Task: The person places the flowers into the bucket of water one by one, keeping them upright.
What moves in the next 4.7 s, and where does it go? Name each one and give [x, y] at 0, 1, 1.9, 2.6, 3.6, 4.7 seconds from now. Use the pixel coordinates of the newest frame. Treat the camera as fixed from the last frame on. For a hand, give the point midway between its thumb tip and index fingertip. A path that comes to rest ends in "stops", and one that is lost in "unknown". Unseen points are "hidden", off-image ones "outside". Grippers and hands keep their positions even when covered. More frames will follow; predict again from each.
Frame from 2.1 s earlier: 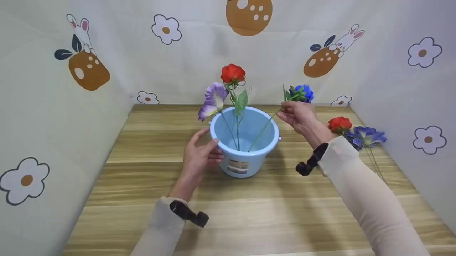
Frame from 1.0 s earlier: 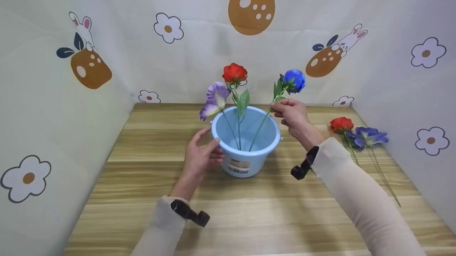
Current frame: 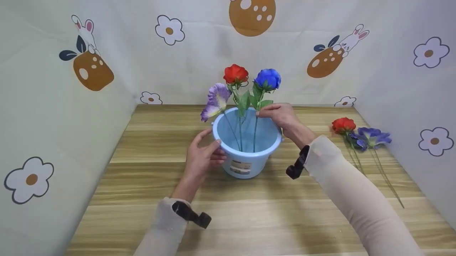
blue rose: [265, 87] [259, 91] [255, 93] stops
right hand: [254, 116] [253, 118] [276, 114] [303, 127] [339, 141] [355, 151]

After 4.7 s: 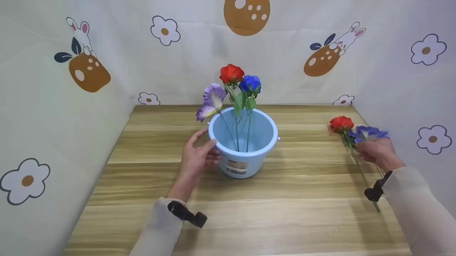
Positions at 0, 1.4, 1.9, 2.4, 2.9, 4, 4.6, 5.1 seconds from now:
red rose: [344, 130] [338, 131] [329, 127] [321, 119] [315, 111] [311, 97] [312, 79] [286, 75]
right hand: [353, 149] [331, 153] [321, 147] [312, 137] [305, 127] [295, 108] [284, 103] [266, 111]

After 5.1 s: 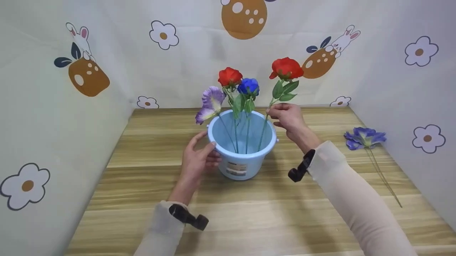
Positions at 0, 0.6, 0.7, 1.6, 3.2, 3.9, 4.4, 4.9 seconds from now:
red rose: [284, 78] [276, 85] [275, 85] [268, 88] stops
blue-purple iris flower: [366, 140] [366, 140] [366, 140] [366, 140] [366, 140] [366, 140] [368, 138] [358, 135]
right hand: [264, 113] [258, 121] [258, 121] [295, 124] [369, 147] [376, 161] [368, 164] [350, 157]

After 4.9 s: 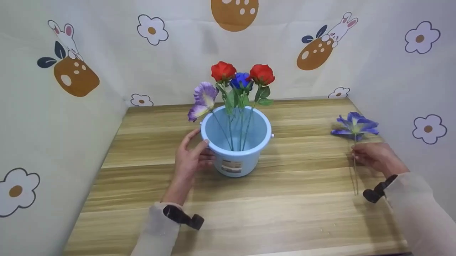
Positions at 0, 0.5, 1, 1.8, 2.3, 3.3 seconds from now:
blue-purple iris flower: [356, 128] [333, 118] [319, 111] [314, 87] [299, 78] hidden
right hand: [348, 150] [325, 141] [309, 134] [294, 106] [277, 104] unknown

